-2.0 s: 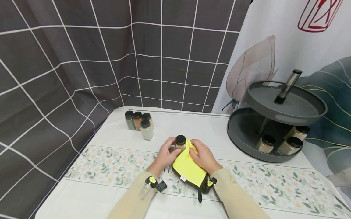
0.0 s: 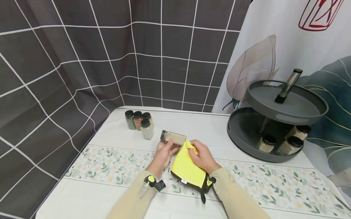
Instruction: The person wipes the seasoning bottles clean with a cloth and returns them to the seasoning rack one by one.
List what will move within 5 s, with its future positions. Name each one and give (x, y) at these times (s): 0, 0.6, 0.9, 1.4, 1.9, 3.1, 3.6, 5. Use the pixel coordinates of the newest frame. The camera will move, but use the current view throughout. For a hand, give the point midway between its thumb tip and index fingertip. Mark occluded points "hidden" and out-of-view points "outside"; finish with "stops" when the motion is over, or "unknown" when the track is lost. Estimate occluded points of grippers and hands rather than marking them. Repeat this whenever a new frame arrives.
yellow cleaning cloth: (188, 167) (189, 162) (193, 160) (194, 163) (196, 152) (195, 160) (198, 165) (198, 165)
beige seasoning bottle with black lid: (174, 138) (177, 141) (177, 142) (177, 140) (171, 140) (182, 146) (178, 142) (243, 129)
left hand: (175, 138) (181, 143) (180, 141) (176, 136) (172, 137) (187, 144) (181, 140) (182, 142)
right hand: (190, 147) (195, 141) (196, 140) (189, 147) (203, 134) (199, 138) (194, 135) (248, 127)

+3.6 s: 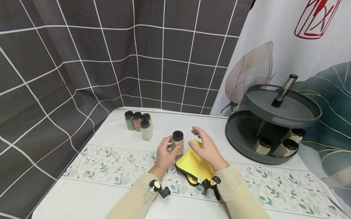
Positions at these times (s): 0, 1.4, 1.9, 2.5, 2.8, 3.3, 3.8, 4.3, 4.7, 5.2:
beige seasoning bottle with black lid: (177, 143) (241, 131) (243, 136) (266, 147) (271, 148) stops
white seasoning bottle with black lid: (146, 130) (146, 130) (146, 130) (146, 130) (146, 130) (146, 130) (146, 129) (168, 139) (180, 147) (182, 149)
left hand: (181, 141) (181, 143) (182, 143) (181, 144) (181, 144) (168, 139) (149, 130) (171, 142) (183, 149) (185, 150)
right hand: (193, 136) (246, 129) (250, 134) (270, 145) (276, 148) (287, 144) (239, 147) (206, 142) (199, 149) (200, 145)

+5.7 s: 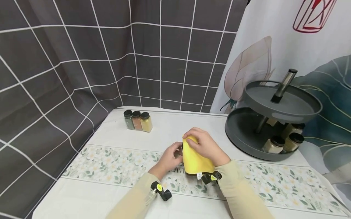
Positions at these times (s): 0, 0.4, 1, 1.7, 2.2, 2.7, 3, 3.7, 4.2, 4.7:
yellow cleaning cloth: (196, 160) (199, 162) (194, 162) (191, 164) (201, 150) (196, 165) (194, 163) (193, 163) (195, 166) (195, 166)
right hand: (188, 139) (192, 143) (191, 141) (188, 141) (203, 130) (193, 147) stops

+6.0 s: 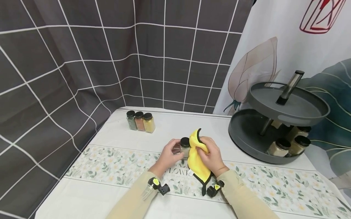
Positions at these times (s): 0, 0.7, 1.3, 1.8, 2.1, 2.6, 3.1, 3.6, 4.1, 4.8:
yellow cleaning cloth: (198, 160) (198, 168) (199, 167) (203, 161) (202, 159) (202, 171) (202, 172) (201, 171) (206, 165) (203, 165)
right hand: (200, 143) (198, 149) (198, 147) (203, 143) (202, 143) (198, 152) (198, 152) (197, 153) (205, 148) (201, 149)

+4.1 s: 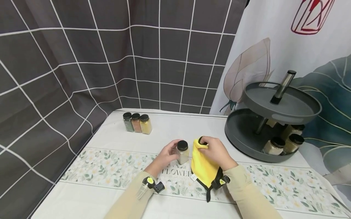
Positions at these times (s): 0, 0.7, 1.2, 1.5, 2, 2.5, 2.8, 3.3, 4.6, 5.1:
yellow cleaning cloth: (203, 165) (200, 165) (201, 165) (202, 172) (203, 170) (198, 165) (197, 170) (190, 166) (186, 166) (188, 168)
white seasoning bottle with black lid: (183, 151) (184, 150) (184, 150) (184, 150) (183, 152) (183, 150) (181, 148) (171, 140) (174, 141) (175, 143)
left hand: (183, 149) (186, 152) (186, 152) (187, 152) (184, 152) (187, 151) (185, 149) (175, 138) (179, 142) (178, 141)
right hand: (202, 148) (197, 149) (197, 149) (196, 155) (198, 154) (196, 148) (194, 151) (190, 148) stops

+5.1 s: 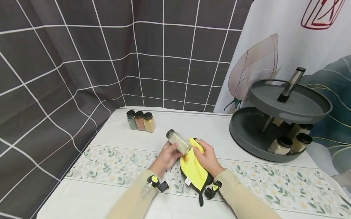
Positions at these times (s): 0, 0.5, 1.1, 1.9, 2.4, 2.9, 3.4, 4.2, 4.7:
yellow cleaning cloth: (193, 168) (190, 173) (198, 156) (209, 154) stops
white seasoning bottle with black lid: (178, 142) (177, 139) (178, 142) (178, 141) (180, 142) (183, 145) (189, 141) (253, 133) (251, 136)
left hand: (182, 139) (181, 138) (181, 140) (180, 142) (181, 142) (186, 146) (187, 144) (187, 147) (188, 147)
right hand: (196, 145) (191, 152) (209, 136) (191, 131) (185, 138) (188, 135) (195, 132) (260, 126) (259, 131)

